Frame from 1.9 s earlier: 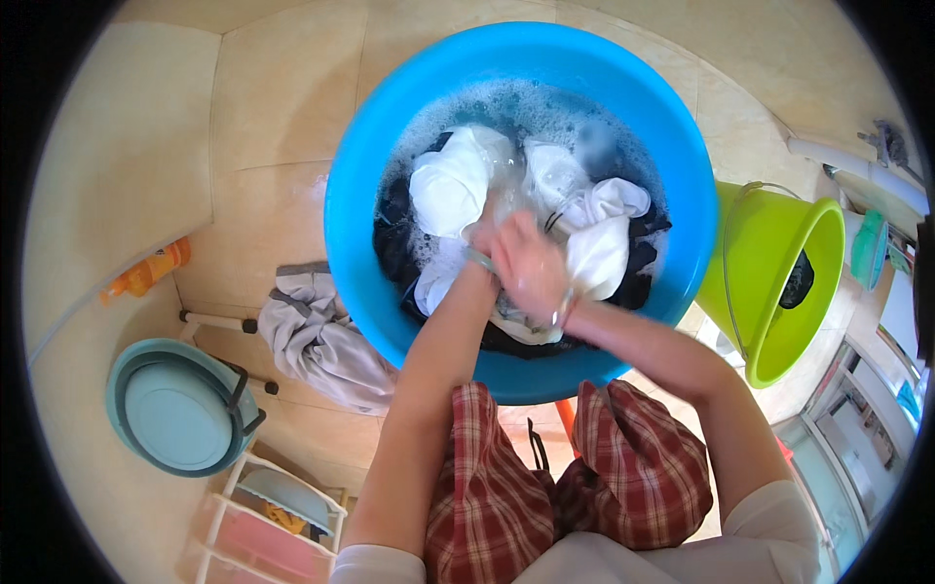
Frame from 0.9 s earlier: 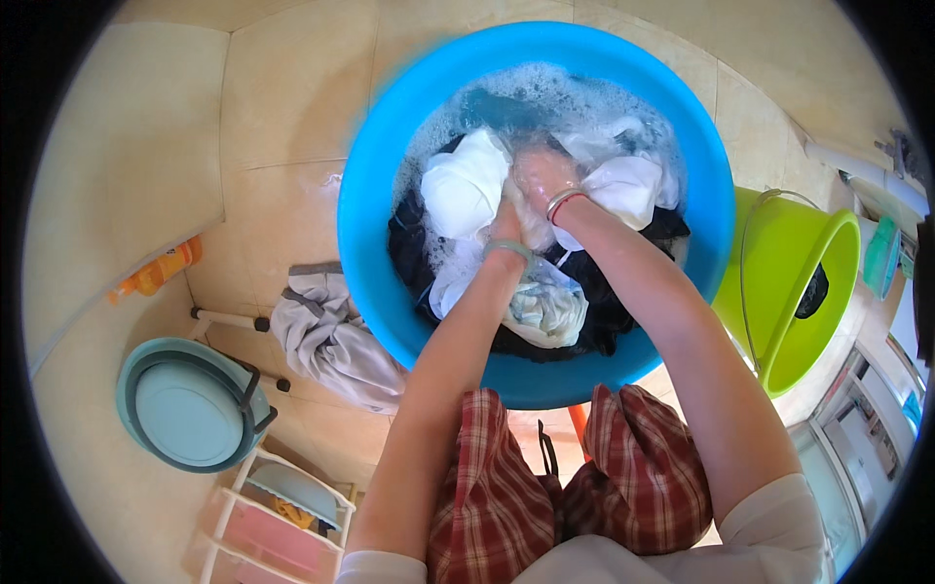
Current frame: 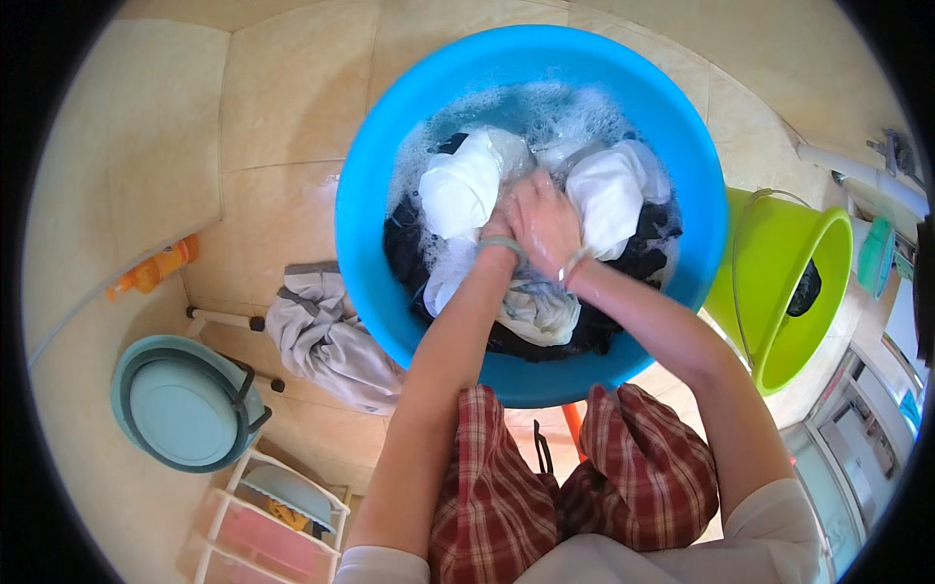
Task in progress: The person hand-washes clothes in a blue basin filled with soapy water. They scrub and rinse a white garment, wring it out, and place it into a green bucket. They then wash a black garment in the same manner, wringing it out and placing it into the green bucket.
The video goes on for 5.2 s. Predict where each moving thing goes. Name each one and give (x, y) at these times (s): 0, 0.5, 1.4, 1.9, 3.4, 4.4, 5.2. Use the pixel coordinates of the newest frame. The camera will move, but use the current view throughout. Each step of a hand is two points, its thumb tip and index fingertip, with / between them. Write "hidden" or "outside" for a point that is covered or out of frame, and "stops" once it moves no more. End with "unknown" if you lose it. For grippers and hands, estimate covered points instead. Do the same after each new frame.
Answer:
white garment: (529, 178) (534, 180) (539, 183) (533, 180) (532, 186) (537, 193) (553, 166)
left hand: (504, 179)/(528, 180) (506, 175)/(525, 180) (522, 189)/(530, 184) (514, 175)/(531, 171) (511, 191)/(536, 182) (500, 167)/(530, 179) (499, 208)/(494, 144)
right hand: (516, 206)/(521, 196) (531, 165)/(534, 162) (513, 232)/(518, 226) (527, 166)/(531, 156) (530, 164)/(538, 177) (454, 308)/(479, 305) (530, 204)/(531, 145)

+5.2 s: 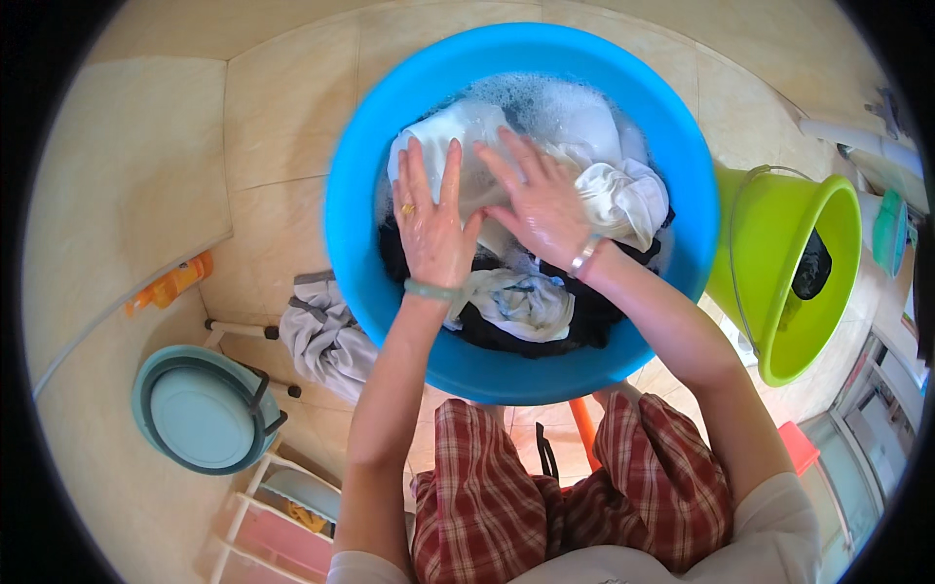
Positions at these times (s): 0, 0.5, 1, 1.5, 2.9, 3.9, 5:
white garment: (519, 164) (524, 151) (520, 201) (503, 204) (508, 186) (495, 176) (494, 181)
left hand: (473, 211)/(456, 150) (472, 193)/(455, 159) (459, 179)/(505, 172) (441, 205)/(463, 184) (434, 208)/(452, 184) (407, 171)/(453, 160) (425, 189)/(427, 176)
right hand: (502, 204)/(493, 146) (501, 150)/(501, 136) (430, 338)/(428, 326) (480, 190)/(489, 187) (420, 266)/(437, 263) (445, 260)/(431, 253) (487, 191)/(493, 161)

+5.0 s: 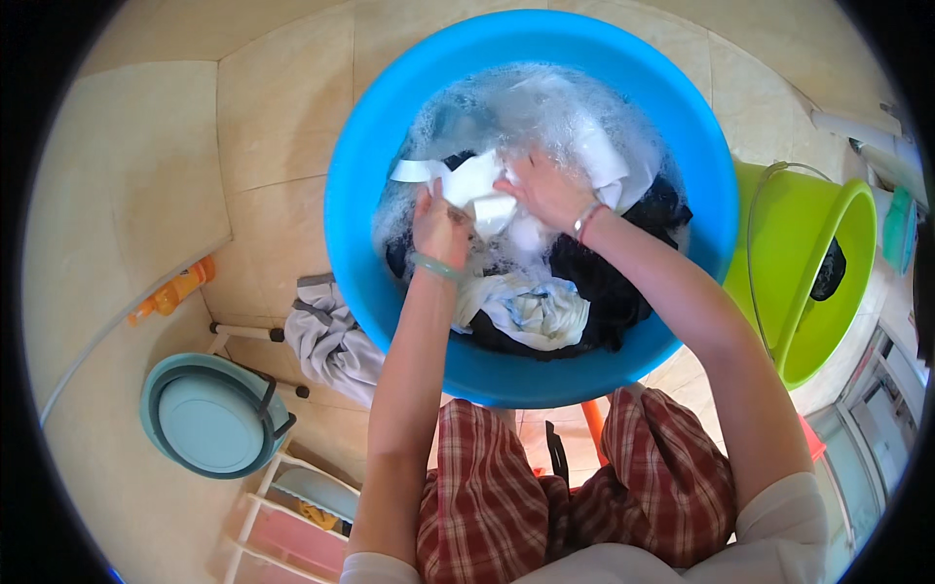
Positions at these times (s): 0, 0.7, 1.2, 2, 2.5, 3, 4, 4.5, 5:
white garment: (511, 172) (522, 189) (520, 203) (530, 226) (533, 205) (550, 169) (527, 208) (526, 204) (517, 205)
left hand: (438, 179)/(440, 166) (421, 156)/(492, 152) (439, 198)/(462, 182) (526, 299)/(519, 267) (482, 274)/(487, 195) (519, 193)/(489, 140) (488, 195)/(489, 185) (472, 197)/(485, 197) (477, 203)/(494, 197)
right hand: (503, 182)/(510, 151) (412, 332)/(425, 319) (524, 198)/(531, 164) (553, 234)/(518, 199) (636, 152)/(645, 114) (688, 180)/(682, 126) (461, 263)/(478, 264) (472, 246)/(487, 246) (479, 221)/(491, 223)

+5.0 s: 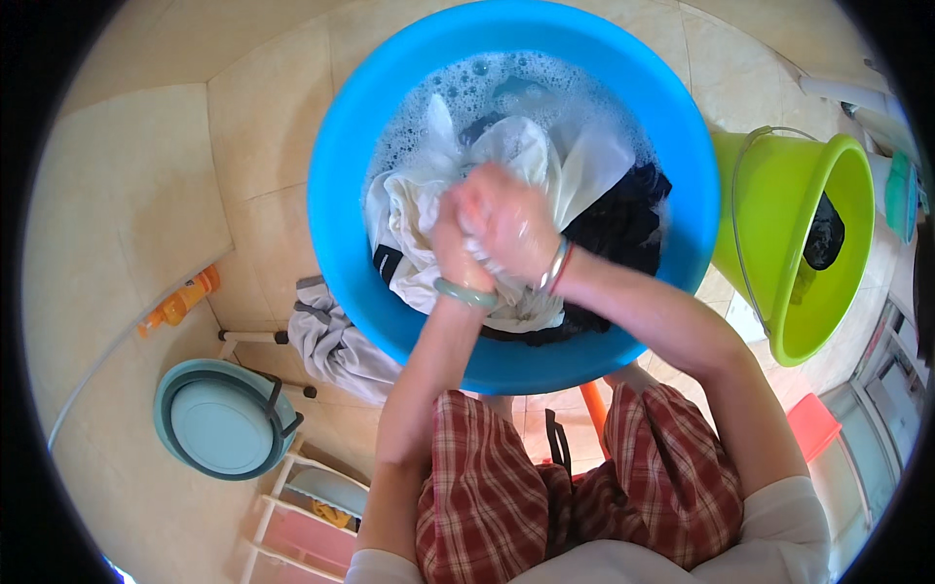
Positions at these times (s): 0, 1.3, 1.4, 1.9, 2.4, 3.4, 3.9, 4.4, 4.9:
white garment: (489, 193) (502, 181) (524, 171) (495, 176) (488, 182) (484, 206) (478, 231) (471, 155) (485, 172)
left hand: (452, 195)/(469, 188) (436, 158)/(454, 155) (440, 164)/(457, 157) (450, 186)/(477, 173) (442, 152)/(440, 133) (422, 198)/(445, 182) (446, 288)/(419, 245) (454, 181)/(410, 116) (456, 147)/(452, 116)
right hand: (450, 211)/(463, 212) (401, 275)/(421, 266) (432, 190)/(446, 189) (444, 190)/(459, 193) (509, 133)/(506, 119) (507, 142)/(519, 139) (505, 243)/(482, 208) (565, 146)/(572, 91) (508, 129)/(498, 117)

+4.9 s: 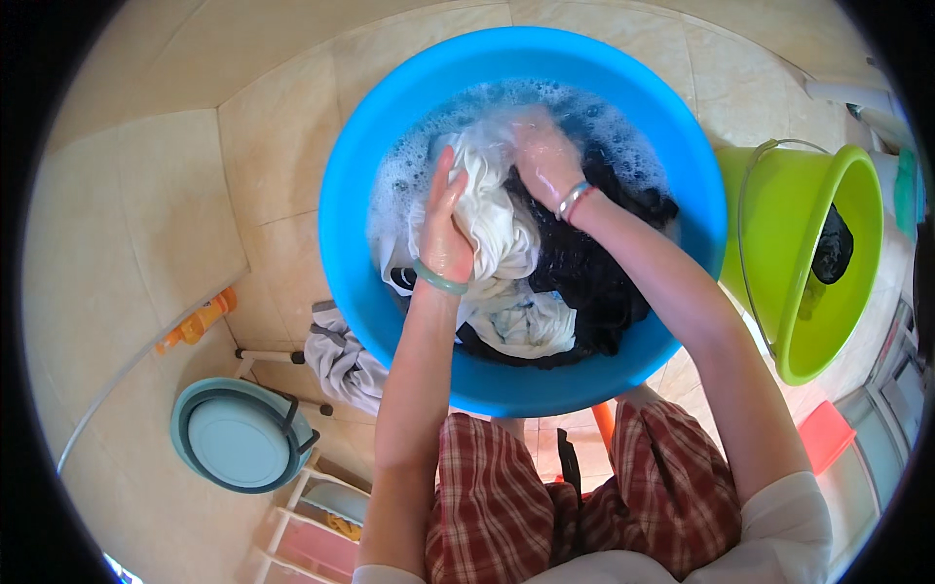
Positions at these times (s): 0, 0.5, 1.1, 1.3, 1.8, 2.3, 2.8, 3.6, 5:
white garment: (482, 204) (471, 230) (473, 209) (476, 207) (464, 221) (467, 236) (475, 198) (464, 218) (469, 222)
left hand: (452, 183)/(447, 150) (443, 166)/(486, 156) (431, 181)/(452, 167) (437, 179)/(433, 165) (431, 177)/(452, 151) (432, 200)/(459, 183) (432, 185)/(424, 161) (439, 190)/(467, 166) (429, 183)/(453, 161)
right hand: (502, 160)/(492, 149) (416, 322)/(415, 301) (510, 139)/(518, 120) (516, 170)/(510, 144) (424, 327)/(419, 311) (451, 191)/(461, 189) (514, 174)/(500, 149) (399, 279)/(415, 280) (398, 312)/(407, 303)

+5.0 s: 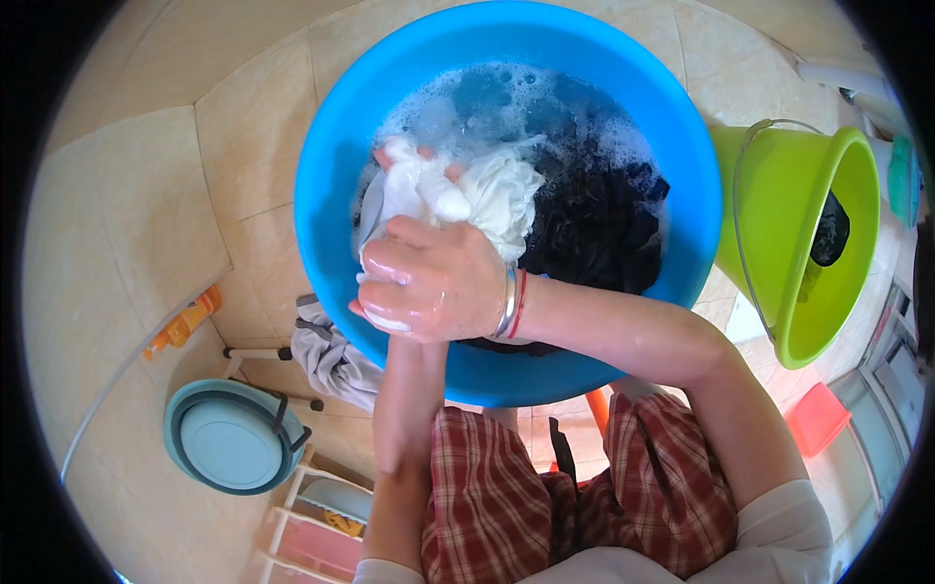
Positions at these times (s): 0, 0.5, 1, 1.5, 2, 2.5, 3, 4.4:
white garment: (456, 204) (468, 189) (452, 210) (457, 211) (475, 210) (466, 194) (462, 198) (476, 217)
left hand: (412, 164)/(438, 140) (420, 169)/(440, 148) (415, 157)/(421, 129) (406, 173)/(420, 143) (428, 177)/(460, 160) (425, 152)/(419, 129) (420, 173)/(445, 142) (441, 215)/(421, 164)
right hand: (383, 304)/(392, 295) (507, 118)/(519, 93) (454, 195)/(445, 187) (386, 317)/(395, 310) (476, 128)/(493, 121) (487, 151)/(479, 140) (388, 310)/(401, 297) (554, 182)/(522, 150)

